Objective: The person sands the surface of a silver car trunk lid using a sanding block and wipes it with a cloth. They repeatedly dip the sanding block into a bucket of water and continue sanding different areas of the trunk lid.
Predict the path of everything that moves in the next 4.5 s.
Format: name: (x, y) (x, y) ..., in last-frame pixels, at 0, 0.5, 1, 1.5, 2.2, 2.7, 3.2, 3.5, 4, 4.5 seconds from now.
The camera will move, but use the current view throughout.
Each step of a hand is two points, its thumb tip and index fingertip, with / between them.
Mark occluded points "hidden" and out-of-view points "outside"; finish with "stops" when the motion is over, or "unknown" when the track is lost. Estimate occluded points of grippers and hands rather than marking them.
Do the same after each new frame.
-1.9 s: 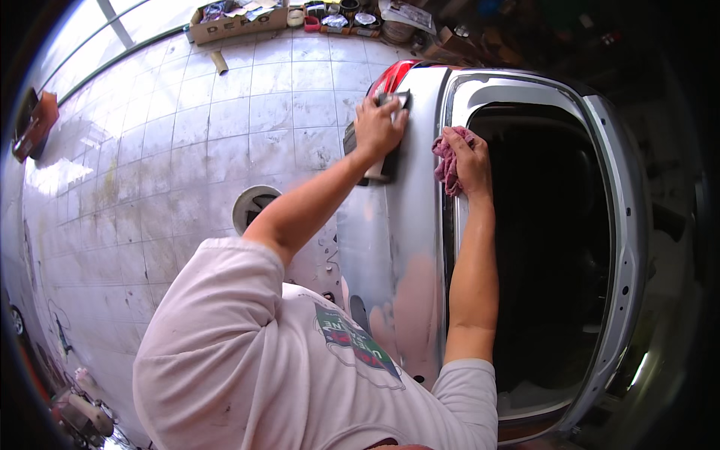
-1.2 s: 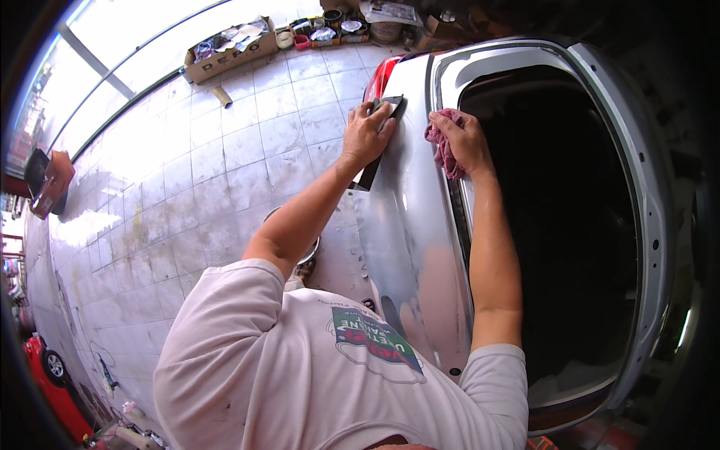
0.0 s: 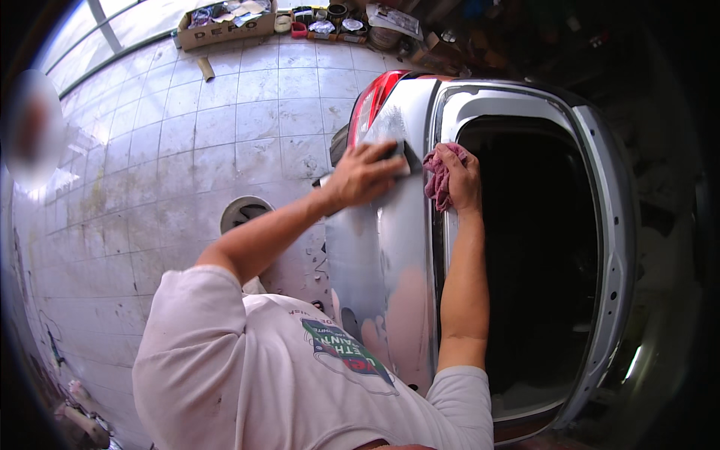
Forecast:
sanding block wrapped in black sandpaper: (380, 166) (371, 138) (369, 151) (372, 188) (368, 226) (351, 232) (351, 196) (364, 268) (367, 265) (367, 272)
pink cloth: (440, 174) (450, 171) (445, 175) (441, 177) (437, 168) (427, 149) (423, 143) (429, 144) (438, 146) (438, 142)
left hand: (388, 183)/(402, 163) (400, 149)/(408, 131) (391, 166)/(395, 146) (384, 202)/(387, 177) (371, 242)/(366, 214) (355, 231)/(348, 207) (356, 175)/(346, 162) (371, 262)/(362, 236) (373, 276)/(369, 252) (377, 283)/(367, 254)
right hand: (441, 145)/(432, 155) (456, 142)/(448, 155) (446, 147)/(439, 158) (435, 152)/(437, 161) (417, 153)/(431, 159) (409, 133)/(425, 133) (408, 128)/(420, 128) (411, 133)/(428, 129) (421, 132)/(436, 127) (421, 128)/(437, 127)

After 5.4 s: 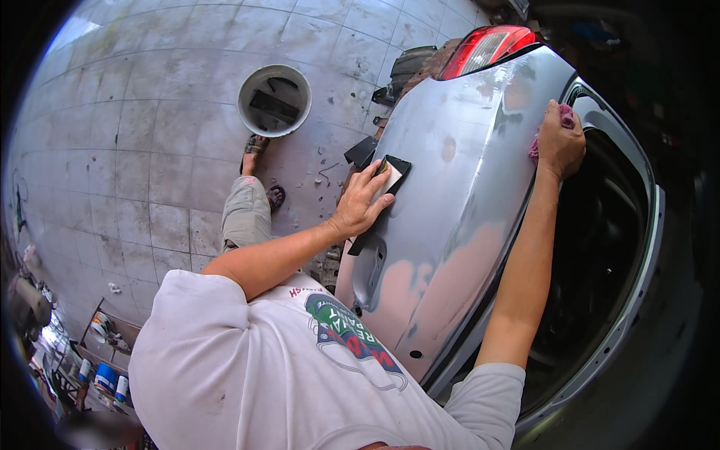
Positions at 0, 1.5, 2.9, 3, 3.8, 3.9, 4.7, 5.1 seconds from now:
sanding block wrapped in black sandpaper: (382, 191) (418, 159) (463, 141) (470, 114) (482, 110) (487, 94) (478, 103) (466, 113)
pink cloth: (557, 124) (543, 112) (542, 125) (543, 123) (546, 115) (546, 108) (537, 104) (530, 101)
left hand: (391, 197)/(387, 168) (434, 151)/(432, 127) (475, 145)/(484, 119) (481, 122)/(493, 98) (484, 119)/(510, 103) (492, 112)/(517, 98) (489, 116)/(513, 103) (480, 119)/(505, 106)
right hand: (553, 100)/(561, 109) (542, 94)/(544, 102) (540, 105)/(542, 118) (542, 104)/(543, 117) (545, 93)/(540, 104) (548, 96)/(542, 104) (540, 97)/(537, 102) (534, 94)/(529, 101)

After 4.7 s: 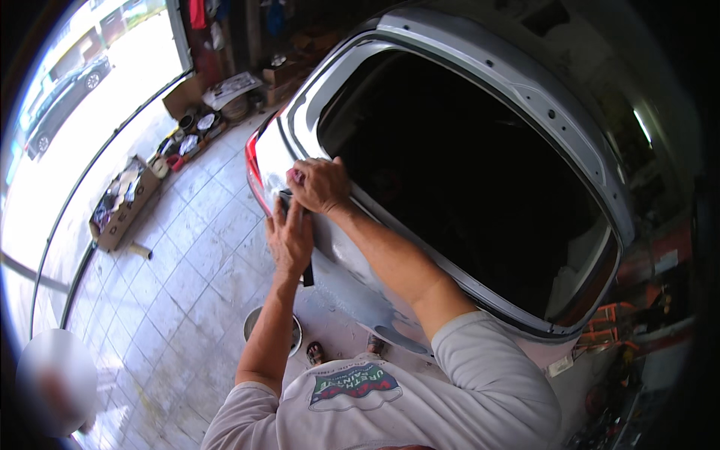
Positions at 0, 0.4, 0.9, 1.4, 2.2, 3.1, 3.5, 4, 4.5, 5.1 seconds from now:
sanding block wrapped in black sandpaper: (292, 225) (298, 237) (253, 301) (395, 449) (438, 448) outside outside outside outside hidden
pink cloth: (296, 177) (294, 182) (308, 151) hidden hidden hidden outside outside outside (440, 431)
left hand: (305, 216)/(296, 193) (306, 225)/(298, 201) (251, 282)/(240, 276) (397, 448)/outside outside outside outside outside outside outside
right hand: (289, 175)/(296, 174) (287, 180)/(294, 180) (294, 145)/(304, 144) (280, 129)/(286, 119) (303, 342)/(296, 331) (345, 439)/(342, 433) outside outside outside (429, 436)/(429, 426)

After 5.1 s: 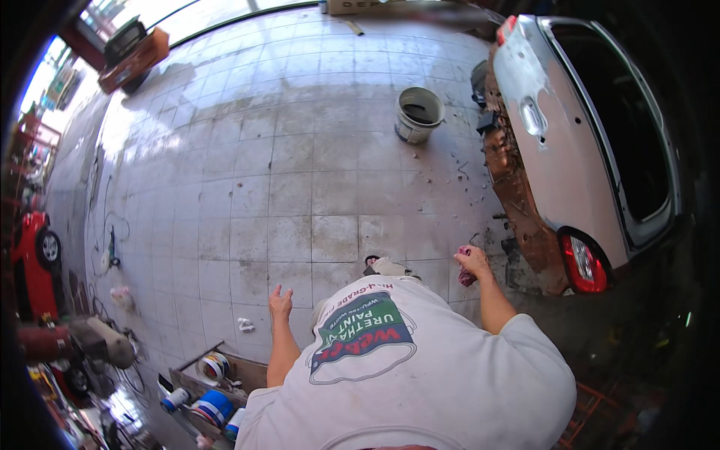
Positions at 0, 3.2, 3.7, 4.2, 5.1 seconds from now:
pink cloth: (466, 268) hidden hidden (607, 93) (490, 113)
olive sandpaper sheet with block: hidden (417, 131) (419, 133) (434, 102) (479, 89)
left hand: (292, 290)/(279, 285) (411, 128)/(405, 131) (413, 132)/(410, 130) (427, 101)/(427, 103) (469, 63)/(480, 81)

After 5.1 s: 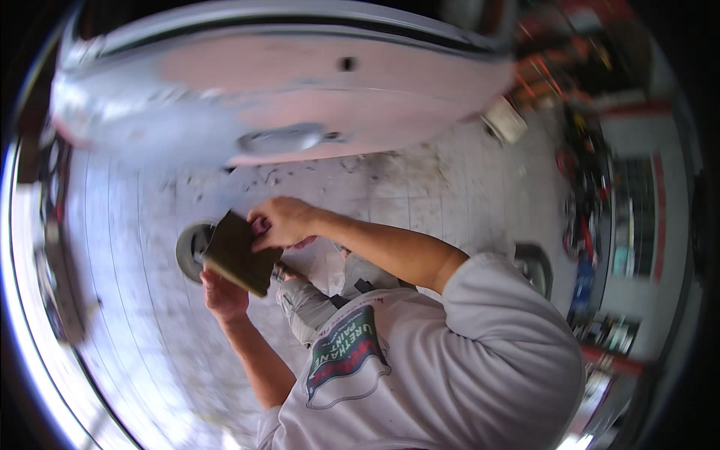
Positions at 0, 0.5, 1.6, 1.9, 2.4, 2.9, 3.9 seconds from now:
pink cloth: (281, 233) (389, 274) (503, 310) (507, 300) (507, 290) (504, 283) (380, 120)
olive sandpaper sheet with block: (241, 253) (379, 242) (500, 269) (503, 263) (491, 253) (473, 250) (213, 304)
left hand: (198, 278)/(217, 244) (369, 216)/(384, 223) (497, 260)/(498, 247) (500, 251)/(504, 234) (471, 232)/(479, 217) (437, 236)/(442, 219) (212, 304)/(207, 299)
right hand: (257, 253)/(253, 231) (383, 257)/(389, 250) (508, 293)/(506, 287) (514, 281)/(511, 274) (513, 267)/(509, 264) (509, 258)/(504, 250) (354, 74)/(356, 57)

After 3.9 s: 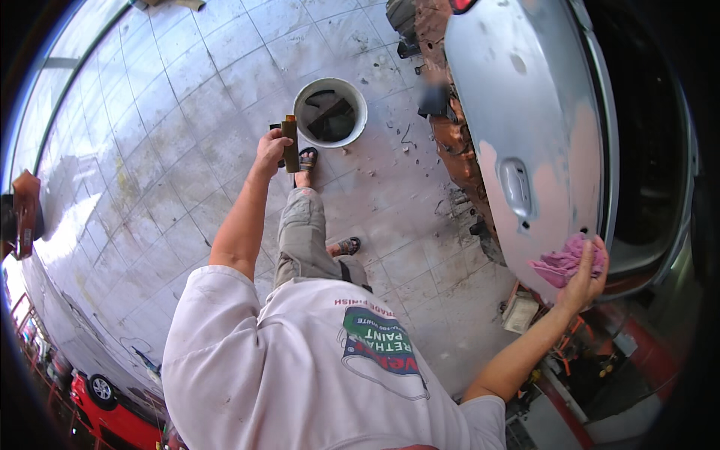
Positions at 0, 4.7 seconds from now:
black sandpaper sheet: (330, 117) (291, 126)
left hand: (290, 142)/(290, 135) (328, 122)/(328, 119)
right hand: (589, 241)/(594, 236) (643, 157)/(651, 162)

